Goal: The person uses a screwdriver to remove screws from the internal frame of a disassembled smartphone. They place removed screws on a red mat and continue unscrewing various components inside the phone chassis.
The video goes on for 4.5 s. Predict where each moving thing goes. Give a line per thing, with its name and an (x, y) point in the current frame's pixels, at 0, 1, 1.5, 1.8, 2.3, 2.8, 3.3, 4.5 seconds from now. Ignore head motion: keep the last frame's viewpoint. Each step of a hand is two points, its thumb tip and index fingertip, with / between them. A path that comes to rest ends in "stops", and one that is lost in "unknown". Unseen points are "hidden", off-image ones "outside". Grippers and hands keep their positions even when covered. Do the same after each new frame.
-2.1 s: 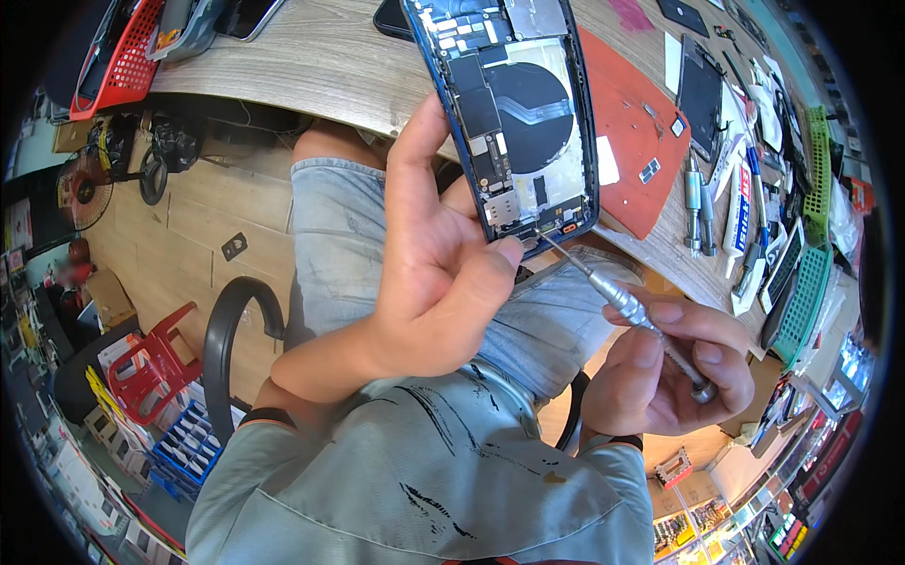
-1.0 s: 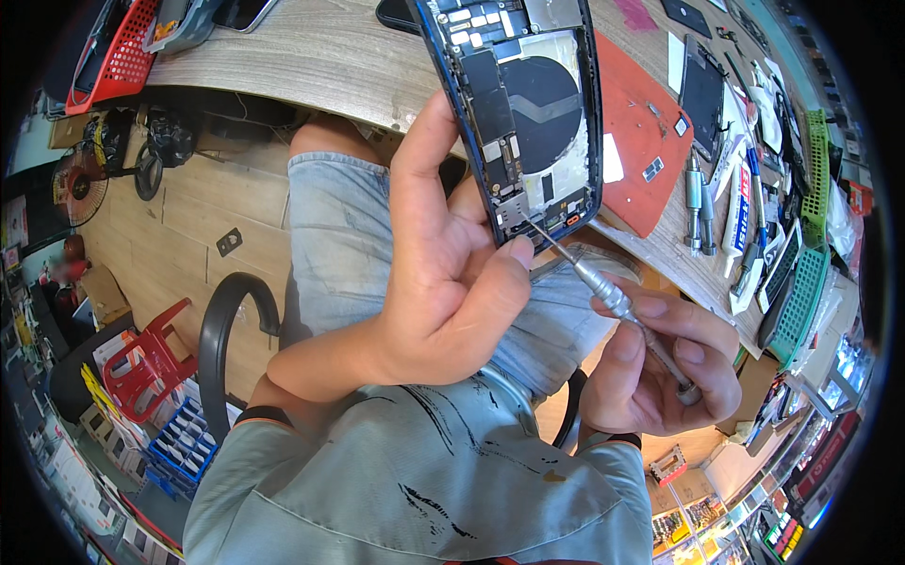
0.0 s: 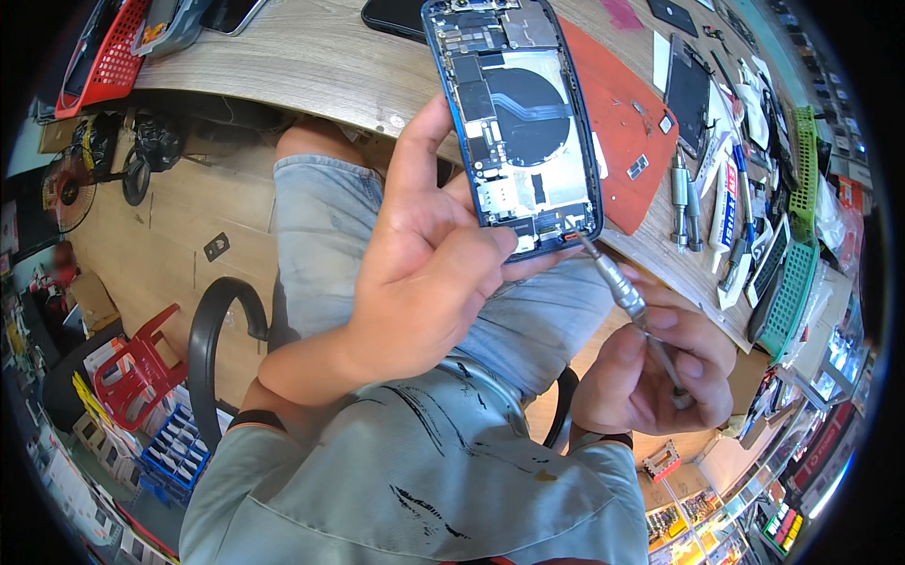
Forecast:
opened blue smartphone chassis: (516, 113) (517, 113) (536, 121) (538, 123) (538, 120) (539, 123) (538, 125) (545, 134)
silver precision screwdriver: (632, 307) (665, 304) (644, 311) (637, 310) (632, 308) (628, 310) (626, 310) (643, 309)
left hand: (509, 243)/(459, 93) (505, 249)/(448, 95) (512, 264)/(469, 100) (516, 263)/(473, 98) (515, 259)/(474, 97) (515, 263)/(471, 99) (514, 264)/(468, 101) (521, 267)/(474, 105)
right hand: (620, 329)/(703, 357) (671, 322)/(750, 333) (648, 335)/(747, 341) (636, 334)/(738, 343) (631, 328)/(738, 342) (623, 332)/(727, 345) (626, 333)/(727, 344) (675, 312)/(739, 319)

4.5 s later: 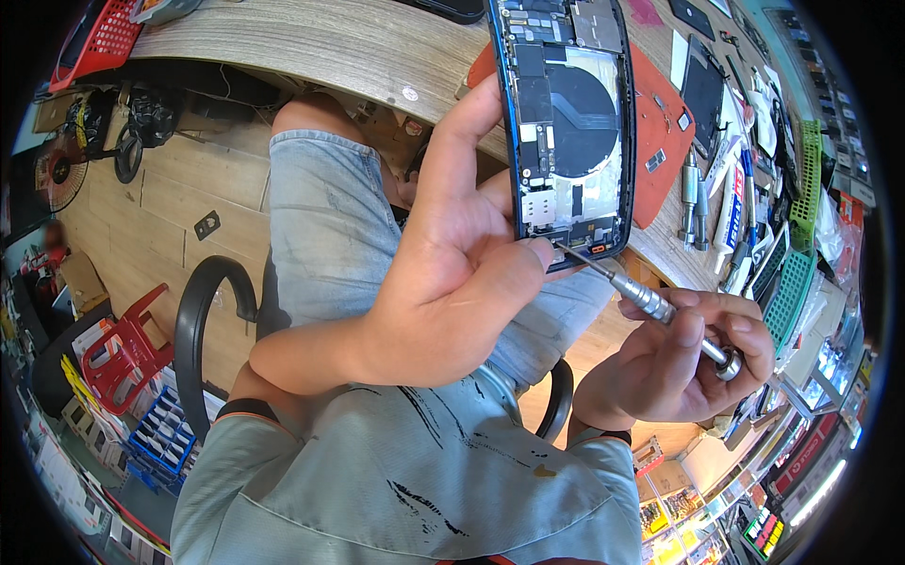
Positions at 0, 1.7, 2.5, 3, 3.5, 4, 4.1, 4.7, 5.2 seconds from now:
opened blue smartphone chassis: (568, 117) (574, 129) (576, 121) (574, 123) (574, 126) (575, 126) (575, 126) (589, 154) (596, 190)
silver precision screwdriver: (655, 305) (653, 315) (648, 310) (647, 309) (647, 310) (647, 310) (647, 310) (735, 265) (698, 269)
left hand: (537, 255)/(494, 83) (532, 269)/(493, 89) (534, 260)/(502, 83) (535, 258)/(500, 84) (533, 263)/(502, 87) (537, 263)/(504, 88) (538, 264)/(503, 88) (558, 245)/(536, 105) (542, 278)/(543, 139)
right hand: (688, 310)/(748, 321) (686, 322)/(740, 326) (673, 316)/(737, 326) (672, 318)/(736, 325) (669, 316)/(733, 326) (668, 320)/(733, 327) (669, 321)/(734, 327) (595, 312)/(653, 308) (566, 323)/(579, 309)

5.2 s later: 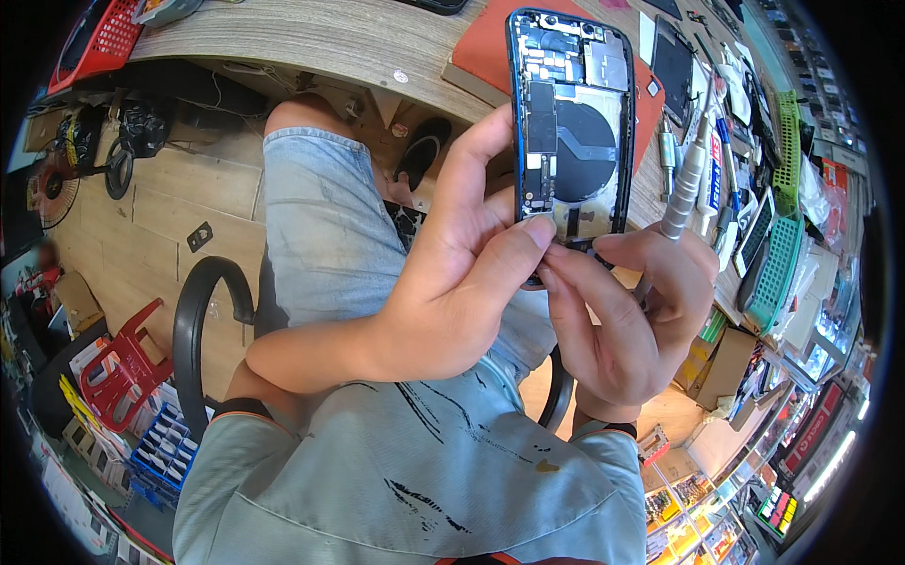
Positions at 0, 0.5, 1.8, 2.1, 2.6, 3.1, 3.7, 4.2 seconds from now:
opened blue smartphone chassis: (573, 144) (558, 197) (545, 228) (549, 239) stops
silver precision screwdriver: (679, 209) (676, 241) (673, 327) (652, 326) (646, 324) (650, 325) (643, 321) (644, 319)
left hand: (531, 228)/(521, 105) (518, 269)/(539, 194) (508, 299)/(532, 216) (509, 309)/(535, 230) (508, 308)/(533, 225) (506, 308)/(530, 218) (518, 306)/(540, 230) (515, 303)/(537, 227)
right hand: (559, 278)/(570, 253) (561, 296)/(577, 280) (725, 399)/(768, 358) (741, 362)/(760, 299) (738, 348)/(756, 285) (744, 350)/(760, 287) (734, 339)/(744, 279) (730, 331)/(737, 275)

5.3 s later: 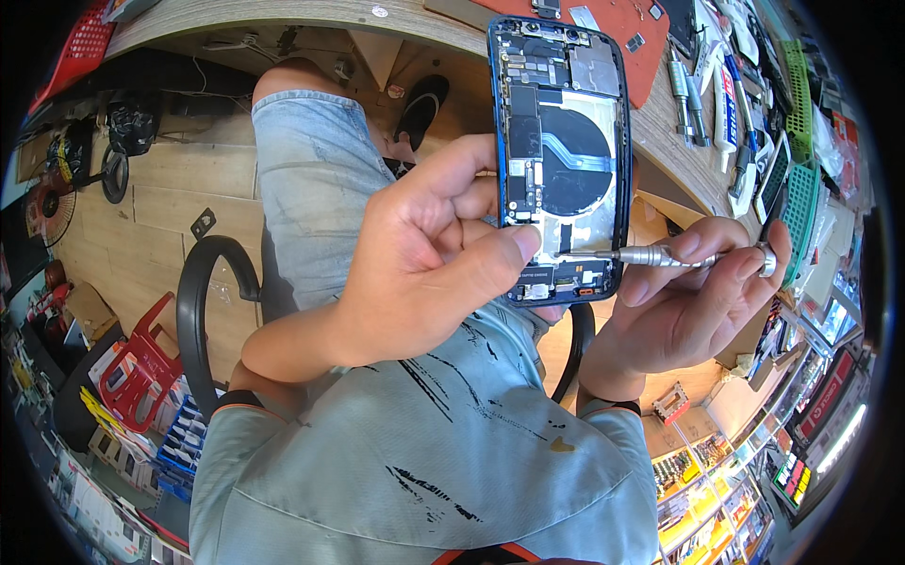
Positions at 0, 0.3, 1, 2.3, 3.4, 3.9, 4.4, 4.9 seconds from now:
opened blue smartphone chassis: (563, 161) (561, 159) (559, 156) (560, 153) (559, 151) (559, 149) (549, 138) (545, 134)
silver precision screwdriver: (667, 257) (669, 259) (664, 248) (654, 239) (655, 270) (657, 277) (648, 320) (629, 335)
left hand: (534, 235)/(549, 155) (523, 233)/(544, 155) (527, 229)/(541, 148) (530, 224)/(549, 155) (533, 222)/(544, 143) (533, 228)/(540, 141) (531, 220)/(532, 129) (528, 223)/(528, 134)
right hand: (765, 272)/(767, 207) (766, 271)/(764, 207) (753, 253)/(754, 198) (733, 235)/(736, 185) (745, 305)/(772, 248) (736, 302)/(776, 262) (695, 345)/(783, 338) (627, 362)/(729, 407)

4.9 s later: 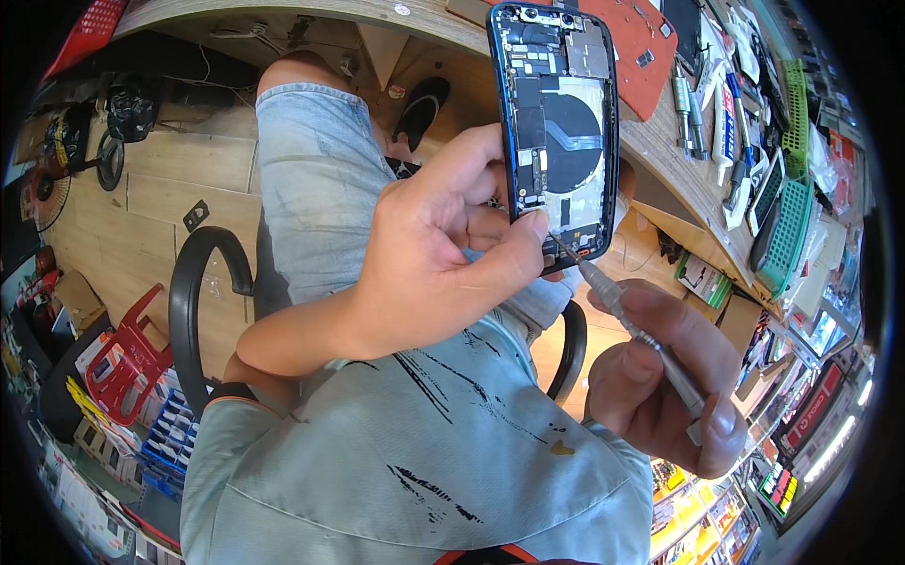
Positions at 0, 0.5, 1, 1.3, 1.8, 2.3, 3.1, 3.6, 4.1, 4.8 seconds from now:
silver precision screwdriver: (639, 332) (644, 336) (641, 334) (640, 324) (643, 316) (652, 312) (643, 316) stops
right hand: (634, 359)/(733, 395) (648, 373)/(754, 405) (650, 369)/(753, 396) (646, 353)/(757, 384) (627, 328)/(742, 399) (638, 310)/(750, 380) (641, 318)/(748, 382) (645, 323)/(750, 377) (646, 331)/(749, 378) (649, 342)/(752, 371)

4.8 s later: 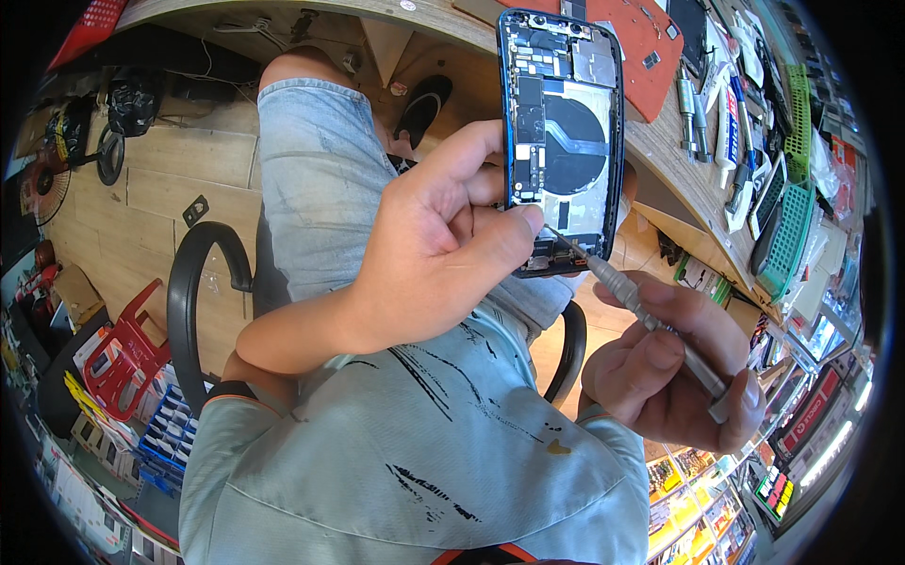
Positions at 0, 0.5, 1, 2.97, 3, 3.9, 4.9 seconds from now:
right hand: (653, 344)/(755, 374) (653, 353)/(755, 374) (648, 361)/(751, 377) (649, 368)/(754, 395) (647, 366)/(754, 395) (644, 357)/(751, 381) (642, 342)/(756, 384)

